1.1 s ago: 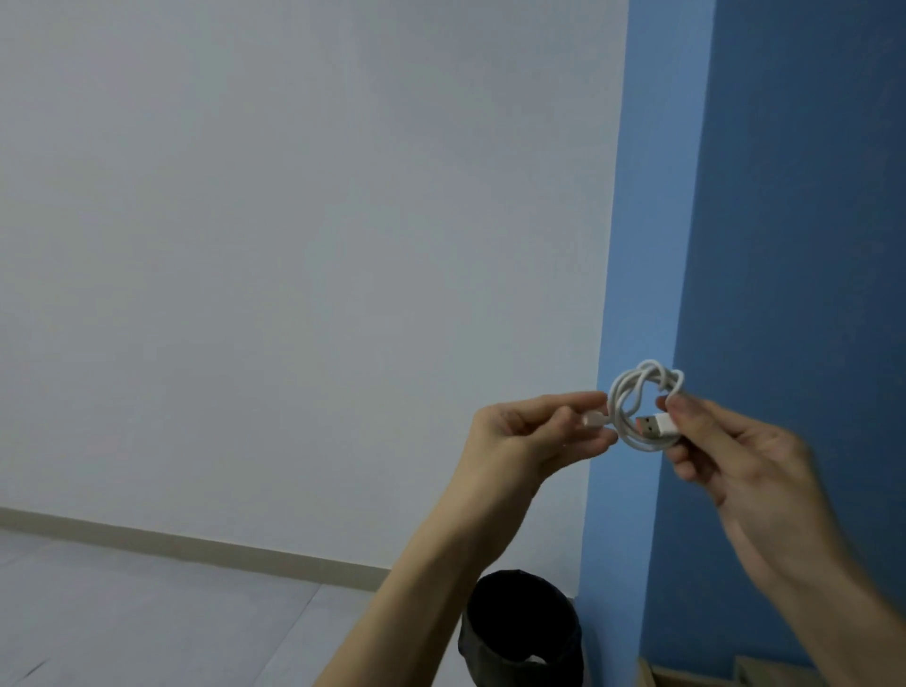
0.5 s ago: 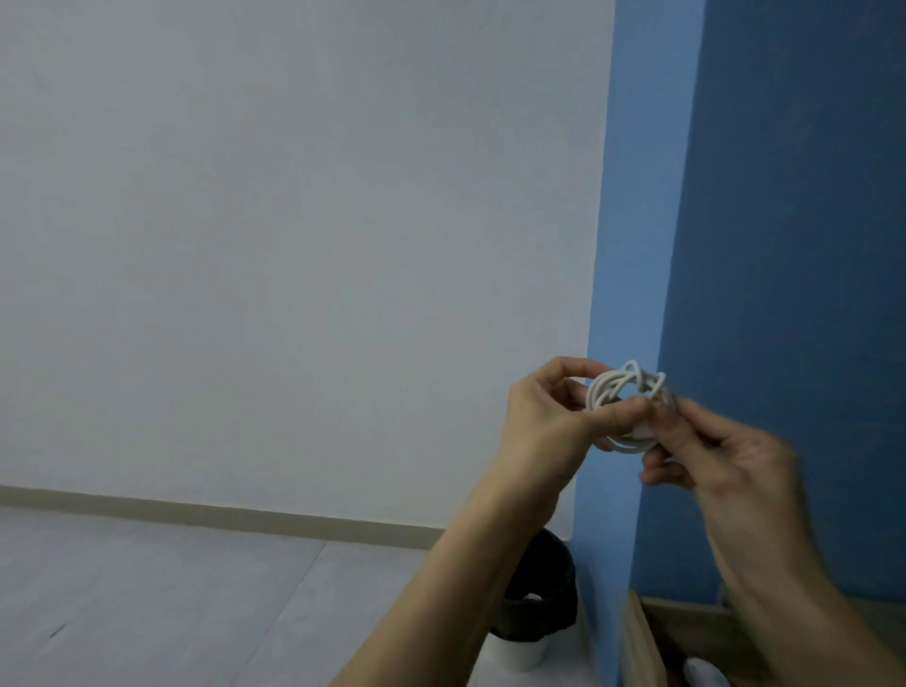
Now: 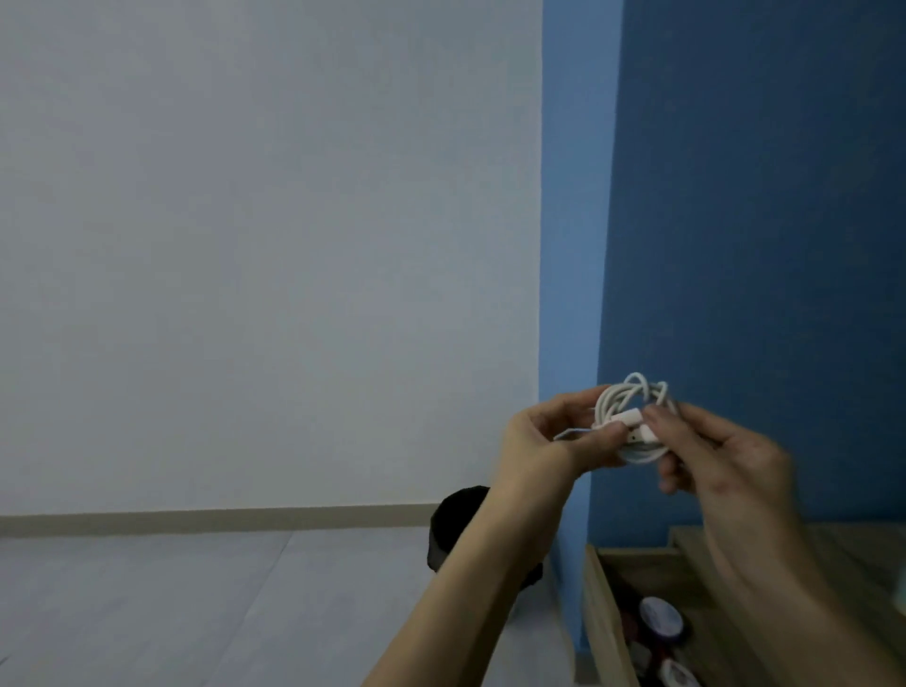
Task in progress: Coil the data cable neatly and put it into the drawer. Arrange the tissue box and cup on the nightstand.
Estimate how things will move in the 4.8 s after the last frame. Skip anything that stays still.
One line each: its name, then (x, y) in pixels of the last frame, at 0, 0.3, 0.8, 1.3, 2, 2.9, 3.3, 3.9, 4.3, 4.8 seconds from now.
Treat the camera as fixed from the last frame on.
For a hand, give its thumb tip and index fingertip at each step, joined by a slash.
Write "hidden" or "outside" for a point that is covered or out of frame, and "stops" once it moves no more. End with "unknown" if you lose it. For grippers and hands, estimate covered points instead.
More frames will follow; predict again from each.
white coiled data cable: (633, 419) (666, 520) (685, 611) (650, 646) (640, 654) (681, 614) (681, 614) hidden hidden hidden
wooden nightstand drawer: (651, 620) (651, 620) (651, 620) (651, 620) (651, 620) (691, 555) (761, 549) (797, 536) hidden hidden
left hand: (625, 432)/(629, 402) (658, 541)/(656, 515) (685, 630)/(681, 615) (636, 631)/(617, 575) (637, 662)/(610, 589) (645, 590)/(622, 588) (681, 591)/(661, 586) (744, 583)/(713, 597) (795, 566)/(765, 519) outside
right hand: (648, 414)/(631, 412) (683, 534)/(658, 514) (683, 634)/(681, 626) (645, 653)/(650, 655) (642, 683)/(645, 656) (759, 614)/(763, 623) (781, 630)/(779, 640) (771, 623)/(761, 633) outside outside

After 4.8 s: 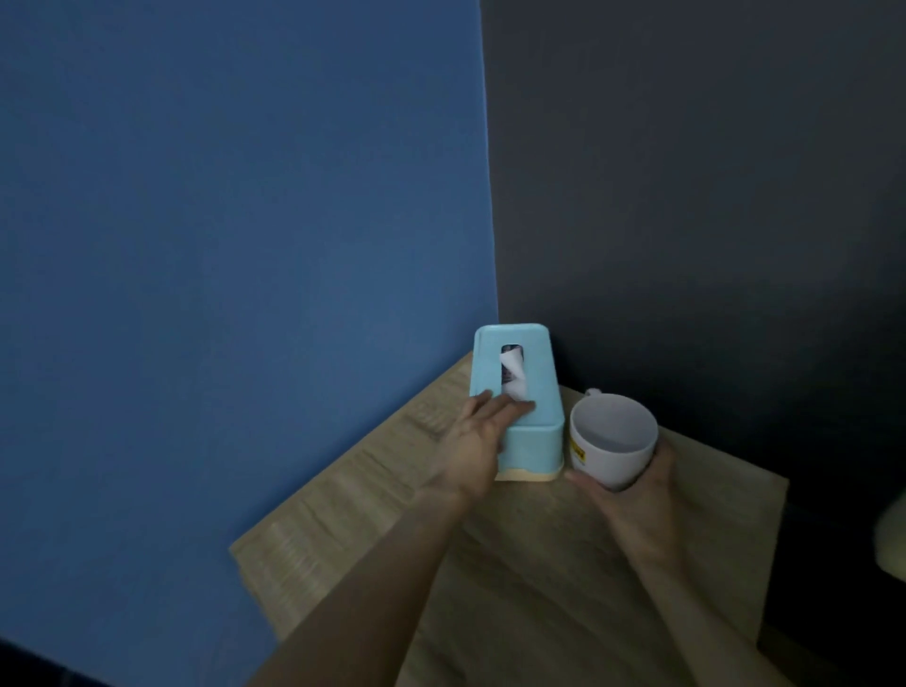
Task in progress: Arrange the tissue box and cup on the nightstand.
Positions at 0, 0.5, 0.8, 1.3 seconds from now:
light blue tissue box: (517, 399) (491, 374) (496, 369) (502, 361)
white mug with yellow logo: (612, 439) (620, 433) (615, 418) (606, 403)
left hand: (493, 438)/(528, 392) (513, 411)/(526, 362) (513, 403)/(532, 355) (533, 390)/(544, 340)
right hand: (555, 465)/(644, 422) (576, 473)/(652, 432) (590, 457)/(646, 417) (584, 441)/(636, 404)

